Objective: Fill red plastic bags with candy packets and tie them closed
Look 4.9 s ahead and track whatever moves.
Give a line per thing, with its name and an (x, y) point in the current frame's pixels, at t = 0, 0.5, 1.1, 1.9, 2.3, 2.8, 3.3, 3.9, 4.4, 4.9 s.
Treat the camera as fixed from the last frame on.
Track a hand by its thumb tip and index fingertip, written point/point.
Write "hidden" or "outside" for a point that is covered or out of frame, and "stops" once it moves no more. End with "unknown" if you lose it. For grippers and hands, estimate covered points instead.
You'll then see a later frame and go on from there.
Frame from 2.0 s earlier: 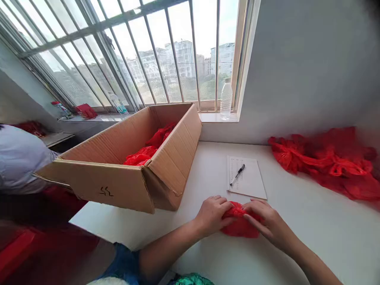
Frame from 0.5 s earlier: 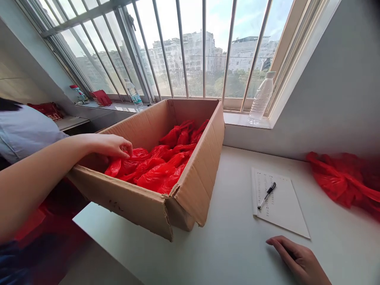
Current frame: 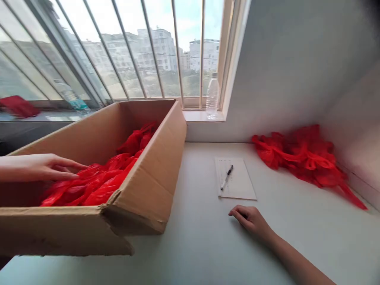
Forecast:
red plastic bag of candy: (270, 151) (270, 151) (271, 142) (243, 187) (230, 204) (225, 200) (227, 201) (230, 214) (230, 211) (230, 210)
right hand: (233, 212)/(231, 220) (235, 206)/(232, 210) (263, 150)/(265, 146) (270, 179)/(264, 175) (261, 194)/(260, 196) (253, 201)/(256, 205) (258, 201)/(271, 212) (252, 213)/(256, 217) (231, 217)/(231, 192) (230, 217)/(231, 192)

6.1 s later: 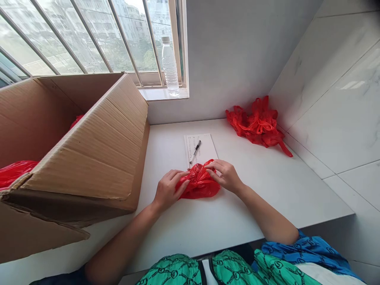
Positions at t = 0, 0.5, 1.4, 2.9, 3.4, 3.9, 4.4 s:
red plastic bag of candy: (198, 182) (186, 176) (191, 184) (189, 185) (191, 182) (191, 182) (192, 179)
left hand: (187, 181)/(190, 175) (178, 168)/(183, 169) (188, 181)/(189, 168) (182, 172)/(182, 164) (188, 178)/(186, 167) (187, 178)/(186, 168) (191, 183)/(187, 168)
right hand: (208, 171)/(205, 170) (210, 166)/(208, 163) (199, 178)/(197, 171) (193, 187)/(189, 176) (196, 183)/(189, 171) (196, 191)/(189, 171) (196, 190)/(190, 171)

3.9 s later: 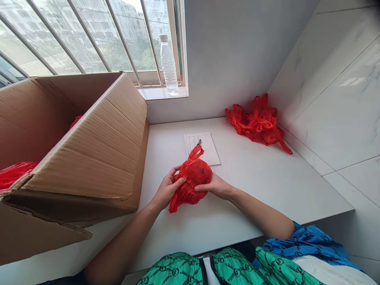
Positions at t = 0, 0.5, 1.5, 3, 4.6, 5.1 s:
left hand: (187, 176)/(187, 167) (192, 181)/(187, 167) (190, 179)/(190, 168) (193, 192)/(191, 185) unknown
right hand: (196, 189)/(190, 170) (196, 188)/(190, 170) (195, 193)/(187, 174) (201, 191)/(198, 183) (194, 191)/(196, 197) (195, 184)/(194, 185)

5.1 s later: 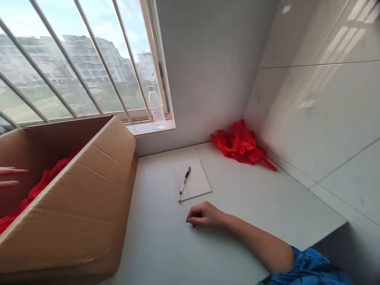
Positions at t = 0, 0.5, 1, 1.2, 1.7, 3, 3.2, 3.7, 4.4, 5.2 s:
red plastic bag of candy: (224, 142) (224, 142) (224, 142) (219, 150) (190, 212) (194, 221) (194, 224) (195, 219) (193, 237) (200, 233)
right hand: (190, 222)/(189, 224) (201, 177)/(200, 173) (219, 144)/(220, 142) (223, 134)/(221, 138) (203, 187)/(202, 192) (209, 207)/(211, 202) (203, 229)/(203, 221) (226, 197)/(230, 203) (206, 222)/(202, 212) (200, 220)/(195, 222)

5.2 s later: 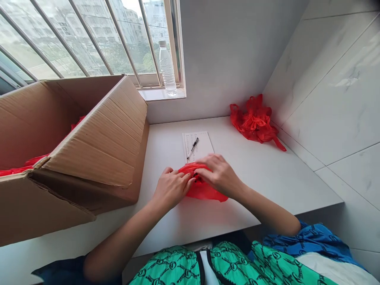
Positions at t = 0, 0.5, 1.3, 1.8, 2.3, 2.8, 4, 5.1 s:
red plastic bag of candy: (200, 184) (196, 181) (195, 176) (197, 176) (201, 190) (210, 200) (207, 196) (206, 191)
black and clear pen: (192, 148) (192, 148) (192, 148) (192, 148) (192, 148) (190, 151) (206, 143) (204, 146)
left hand: (193, 179)/(191, 182) (183, 193)/(184, 176) (172, 168)/(176, 163) (169, 170)/(168, 160) (197, 186)/(198, 163) (222, 202)/(227, 180) (188, 169)/(190, 173) (188, 168)/(191, 169)
right hand: (201, 175)/(197, 176) (208, 183)/(200, 168) (201, 170)/(196, 169) (215, 165)/(211, 162) (213, 191)/(207, 193) (197, 147)/(190, 146) (204, 141)/(207, 144) (197, 149)/(197, 153)

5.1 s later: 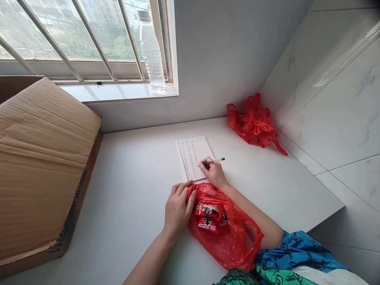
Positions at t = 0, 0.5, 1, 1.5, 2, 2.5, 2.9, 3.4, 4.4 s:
red plastic bag of candy: (221, 224) (221, 225) (222, 230) (221, 233) (223, 231) (225, 233) (256, 230) (245, 259) (215, 217)
black and clear pen: (212, 162) (219, 159) (218, 183) (217, 187) (213, 157) (208, 172) stops
left hand: (194, 192)/(197, 191) (194, 192)/(195, 192) (196, 193)/(197, 191) (195, 197)/(194, 198) (195, 196)/(200, 193) (182, 200)/(185, 196) (126, 202)/(148, 191) (234, 202)/(235, 188) (199, 170)/(210, 166)
right hand: (200, 164)/(200, 167) (206, 161)/(205, 163) (204, 176)/(200, 186) (200, 184)/(187, 189) (213, 161)/(205, 153) (240, 214)/(244, 209) (328, 186)/(320, 187) (224, 228)/(214, 184) (215, 180)/(217, 180)

